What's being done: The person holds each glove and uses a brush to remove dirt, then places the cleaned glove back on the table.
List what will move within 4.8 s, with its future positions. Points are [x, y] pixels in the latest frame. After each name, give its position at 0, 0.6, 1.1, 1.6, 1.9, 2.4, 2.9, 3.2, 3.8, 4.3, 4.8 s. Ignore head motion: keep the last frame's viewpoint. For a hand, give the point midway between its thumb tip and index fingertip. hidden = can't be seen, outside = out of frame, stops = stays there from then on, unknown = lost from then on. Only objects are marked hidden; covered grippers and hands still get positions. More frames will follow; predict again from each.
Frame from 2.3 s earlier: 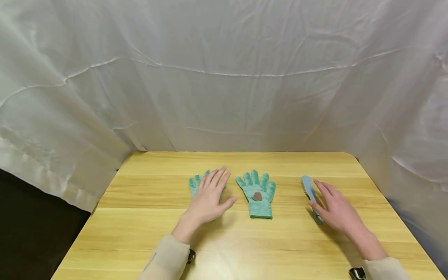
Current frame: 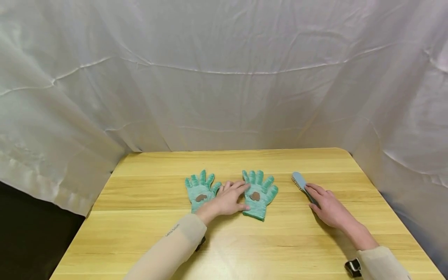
green knit glove: [258, 194] [256, 194] [253, 194] [253, 195] [254, 196] [249, 189] [247, 181] [248, 177] [248, 181] [250, 182] [252, 182]
light blue brush: [307, 192] [309, 192] [309, 192] [314, 191] [313, 191] [310, 187] [303, 179] [295, 172] [270, 179] [262, 185] [260, 187]
brown clump of dirt: [255, 196] [253, 195] [250, 195] [250, 196] [251, 197] [247, 189] [245, 180] [246, 175] [248, 178] [247, 178] hidden
left hand: [252, 195] [252, 189] [250, 191] [252, 192] [253, 192] [248, 184] [244, 177] [245, 173] [245, 176] stops
right hand: [308, 195] [309, 195] [310, 196] [314, 194] [315, 193] [312, 189] [306, 182] [298, 176] [275, 182] [265, 188] [263, 190]

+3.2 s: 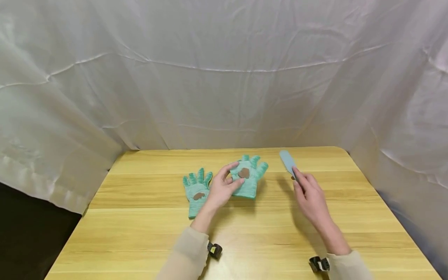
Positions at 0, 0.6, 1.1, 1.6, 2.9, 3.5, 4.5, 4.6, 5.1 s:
light blue brush: [293, 171] [269, 177] [260, 184] [258, 185] [258, 185] [263, 181] [258, 185] [258, 185] [266, 179]
right hand: [296, 174] [273, 181] [263, 186] [261, 188] [263, 188] [266, 185] [263, 188] [263, 188] [270, 182]

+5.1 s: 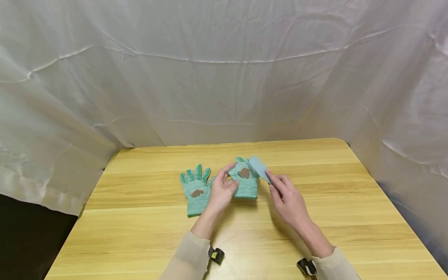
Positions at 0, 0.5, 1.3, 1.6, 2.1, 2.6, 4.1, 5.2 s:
light blue brush: [265, 176] [255, 182] [258, 182] [259, 181] [265, 176] [255, 184] [270, 176] [258, 184]
brown clump of dirt: [244, 173] hidden hidden hidden [247, 173] hidden [253, 175] [252, 171]
right hand: [269, 179] [260, 186] [262, 185] [263, 184] [268, 179] [260, 186] [273, 178] [262, 186]

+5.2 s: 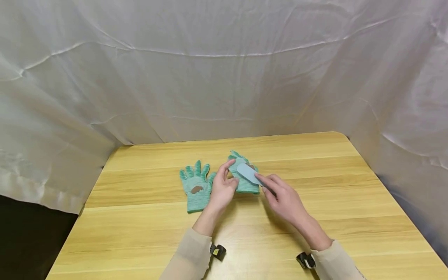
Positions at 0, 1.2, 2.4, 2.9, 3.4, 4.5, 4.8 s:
light blue brush: [257, 180] [262, 176] [257, 179] [260, 177] [268, 172] [258, 178] [261, 178]
right hand: [261, 182] [268, 177] [262, 181] [264, 179] [271, 174] [263, 181] [265, 180]

